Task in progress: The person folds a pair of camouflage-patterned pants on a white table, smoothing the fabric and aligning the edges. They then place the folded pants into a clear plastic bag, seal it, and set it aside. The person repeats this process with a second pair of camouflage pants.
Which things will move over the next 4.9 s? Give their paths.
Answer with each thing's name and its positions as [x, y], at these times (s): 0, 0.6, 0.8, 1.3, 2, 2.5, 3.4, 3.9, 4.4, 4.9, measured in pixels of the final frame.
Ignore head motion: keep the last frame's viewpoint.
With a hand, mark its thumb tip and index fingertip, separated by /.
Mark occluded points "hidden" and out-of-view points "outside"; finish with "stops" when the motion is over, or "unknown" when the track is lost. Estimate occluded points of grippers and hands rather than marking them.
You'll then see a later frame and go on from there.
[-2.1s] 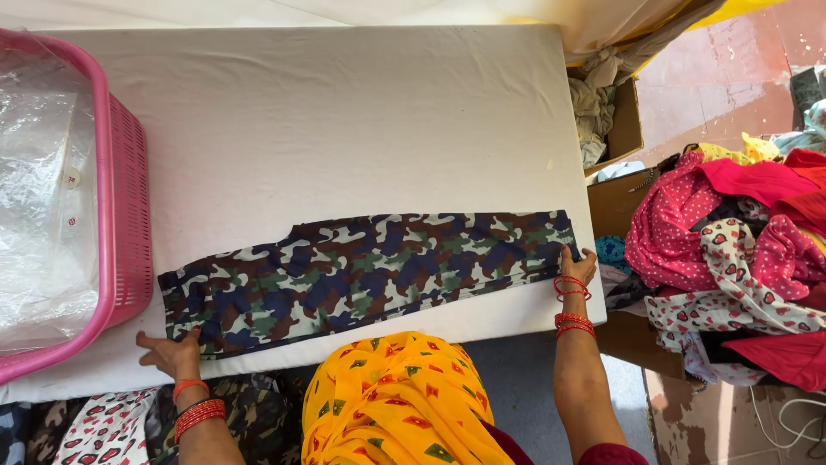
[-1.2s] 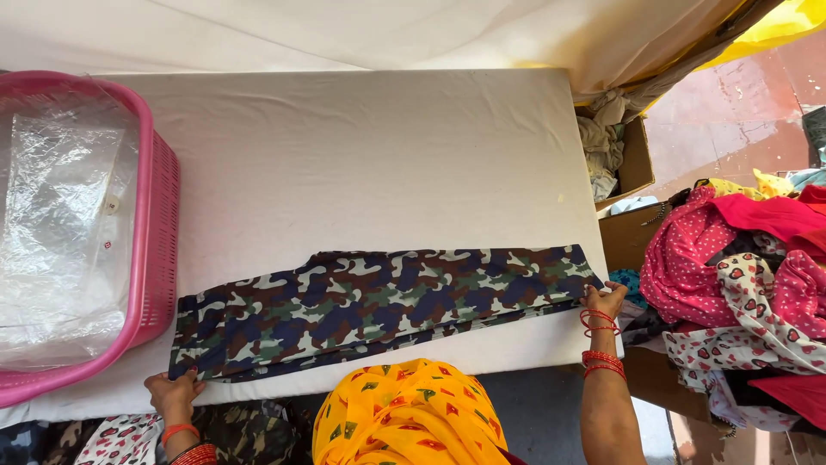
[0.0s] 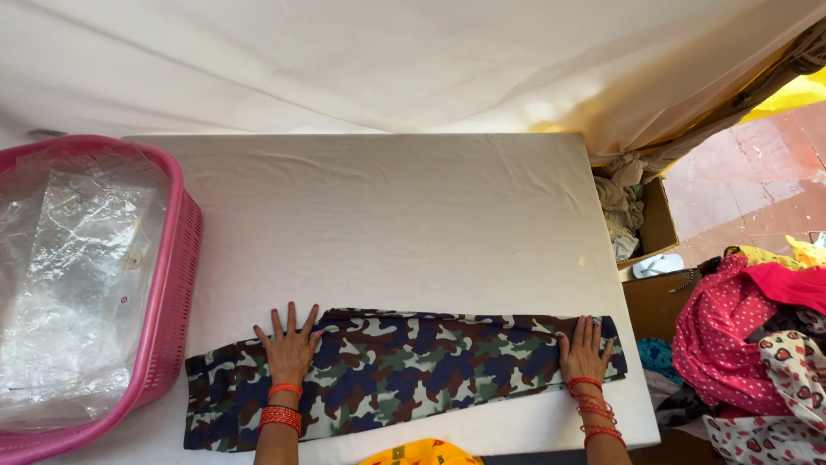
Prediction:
camouflage pants with black tag: [400, 369] [400, 387] [400, 389] [402, 382] [406, 383] [406, 391] [398, 394] [407, 391] [411, 393] [399, 348]
left hand: [320, 333]/[312, 306] [298, 411]/[277, 384] [275, 413]/[253, 392] [300, 414]/[279, 387] [350, 346]/[346, 319] [308, 352]/[295, 330] [235, 458]/outside outside [193, 352]/[189, 348] [352, 403]/[332, 381]
right hand: [561, 333]/[584, 314] [587, 357]/[604, 337] [582, 357]/[603, 338] [525, 360]/[542, 335] [495, 340]/[506, 311] [583, 339]/[609, 324] [603, 377]/[628, 378] [617, 367]/[624, 377] [627, 298]/[623, 300] [392, 429]/[387, 390]

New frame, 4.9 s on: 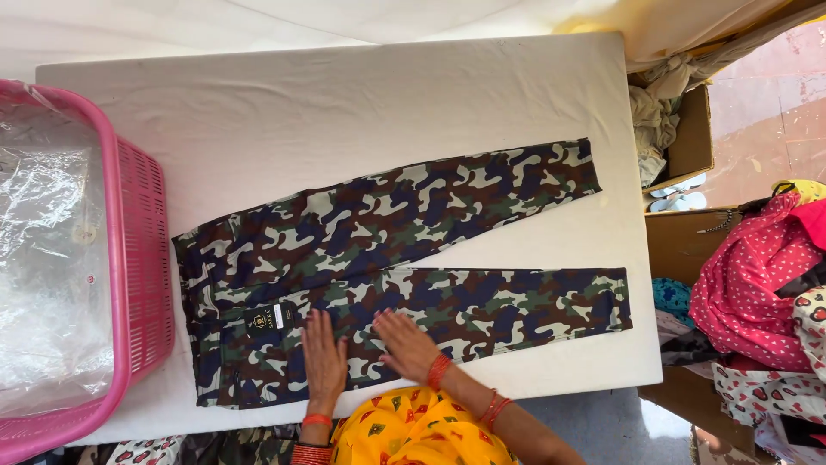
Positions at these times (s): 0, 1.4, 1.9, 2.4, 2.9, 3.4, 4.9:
camouflage pants with black tag: [387, 278] [378, 293] [378, 292] [374, 277] [362, 278] [374, 269] [377, 272]
left hand: [336, 333]/[314, 311] [175, 382]/[145, 363] [156, 404]/[127, 429] [291, 317]/[269, 293] [259, 312]/[234, 296] [261, 366]/[234, 349] [179, 281]/[167, 277]
right hand: [379, 358]/[374, 320] [509, 341]/[523, 315] [455, 334]/[476, 309] [455, 309]/[467, 278] [601, 271]/[629, 254] [528, 300]/[546, 273] [605, 164]/[605, 162]

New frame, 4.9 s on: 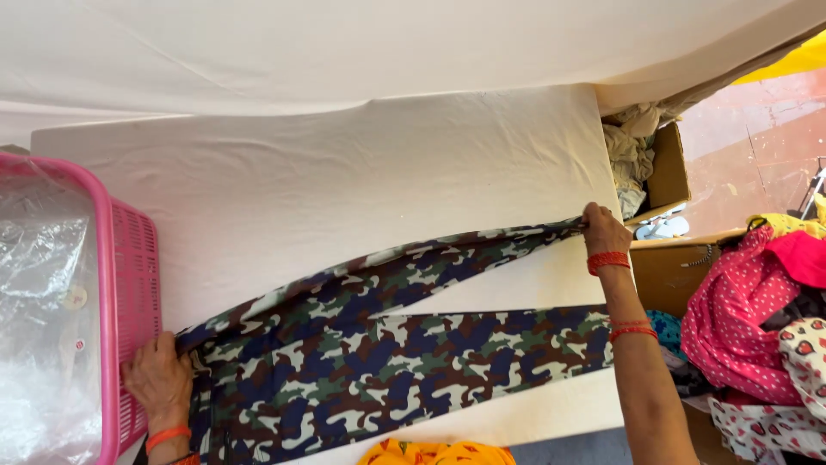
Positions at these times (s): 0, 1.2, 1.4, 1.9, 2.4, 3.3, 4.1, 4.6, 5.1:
camouflage pants with black tag: [374, 336] [379, 390] [387, 383] [394, 378] [391, 374] [382, 372] [386, 365] [395, 372] [390, 376]
left hand: [182, 354]/[171, 351] [235, 409]/[240, 387] [296, 358]/[307, 335] [318, 331]/[317, 325] [313, 318]/[309, 320] [390, 378]/[377, 346] [396, 434]/[406, 409] [374, 399]/[370, 370] [355, 360]/[345, 330]
right hand: [588, 218]/[587, 217] [605, 349]/[597, 334] [598, 333]/[582, 309] [590, 323]/[590, 313] [601, 307]/[594, 299] [585, 316]/[613, 299] [603, 344]/[623, 347] [499, 356]/[512, 334] [555, 340]/[574, 314]

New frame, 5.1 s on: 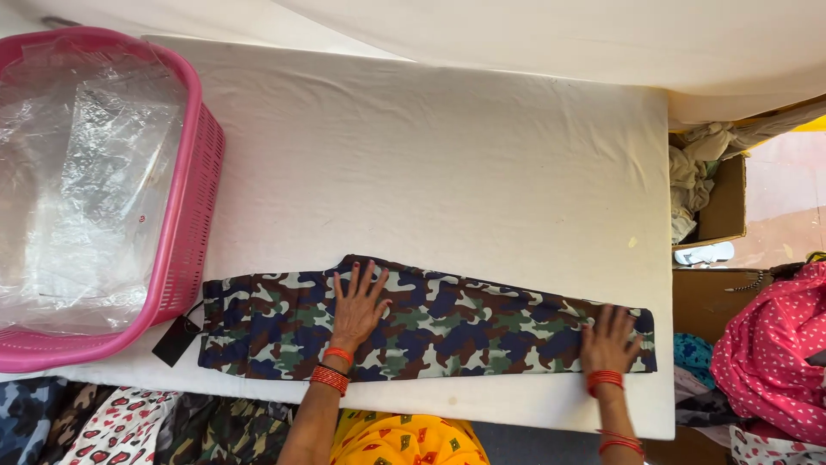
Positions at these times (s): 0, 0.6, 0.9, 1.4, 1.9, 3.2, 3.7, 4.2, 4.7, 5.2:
camouflage pants with black tag: [419, 323] [428, 315] [421, 316] [418, 321] [416, 322] [437, 322] [448, 330] [385, 331] [372, 329] [372, 325]
left hand: [390, 300]/[386, 270] [356, 257]/[362, 247] [355, 263]/[362, 259] [350, 267]/[358, 266] [360, 295]/[358, 284] [401, 304]/[383, 272] [425, 313]/[409, 285] [366, 308]/[382, 302] [345, 321]/[346, 307] [302, 313]/[290, 292]
right hand: [586, 323]/[611, 301] [624, 309]/[620, 288] [624, 311]/[622, 294] [638, 319]/[628, 307] [638, 330]/[629, 308] [686, 335]/[696, 325] [674, 345]/[681, 344] [373, 366]/[378, 345] [473, 353]/[498, 326] [463, 352]/[480, 323]

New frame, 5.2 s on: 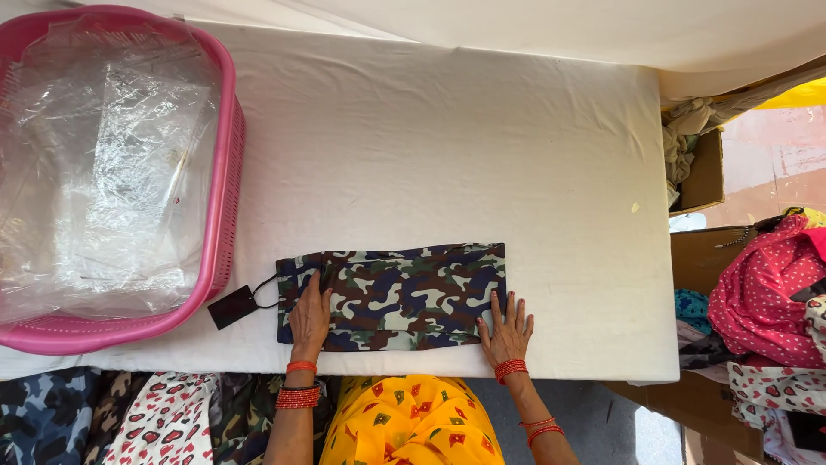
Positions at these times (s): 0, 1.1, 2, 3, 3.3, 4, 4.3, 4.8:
camouflage pants with black tag: [394, 298] [398, 299] [391, 299] [378, 295] [382, 287] [386, 295] [436, 274] [438, 270]
left hand: [327, 289]/[315, 269] [446, 276]/[425, 250] [405, 330]/[421, 320] [383, 286]/[375, 254] [376, 274]/[369, 243] [364, 273]/[359, 239] [413, 302]/[388, 294] [393, 297]/[388, 298]
right hand: [479, 320]/[493, 292] [498, 293]/[502, 291] [386, 291]/[390, 285] [391, 309]/[407, 274] [407, 267]/[431, 236] [419, 326]/[435, 308] [475, 247]/[480, 227] [460, 302]/[484, 291]

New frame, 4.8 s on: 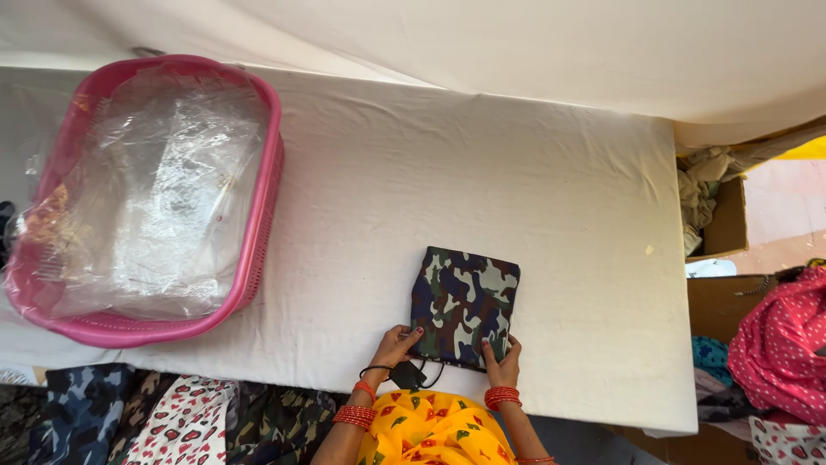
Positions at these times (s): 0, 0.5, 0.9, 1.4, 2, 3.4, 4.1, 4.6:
camouflage pants with black tag: [465, 307] [463, 308] [462, 308] [463, 307] [464, 308] [503, 325] [512, 322] [512, 324]
clear plastic bag: hidden [174, 202] [164, 193] [320, 253] [371, 265] [371, 275] [370, 279] [370, 288]
left hand: [420, 330]/[415, 331] [200, 240]/[147, 217] [178, 240]/[141, 227] [372, 288]/[376, 276] [401, 297]/[398, 282] [430, 315]/[432, 307] [430, 334]/[426, 305] [426, 327]/[425, 303]
right hand: [485, 342]/[509, 333] [480, 342]/[503, 337] [478, 341]/[501, 334] [481, 342]/[506, 337] [479, 356]/[484, 358] [535, 375]/[546, 353] [560, 375]/[558, 352] [527, 377]/[570, 341]

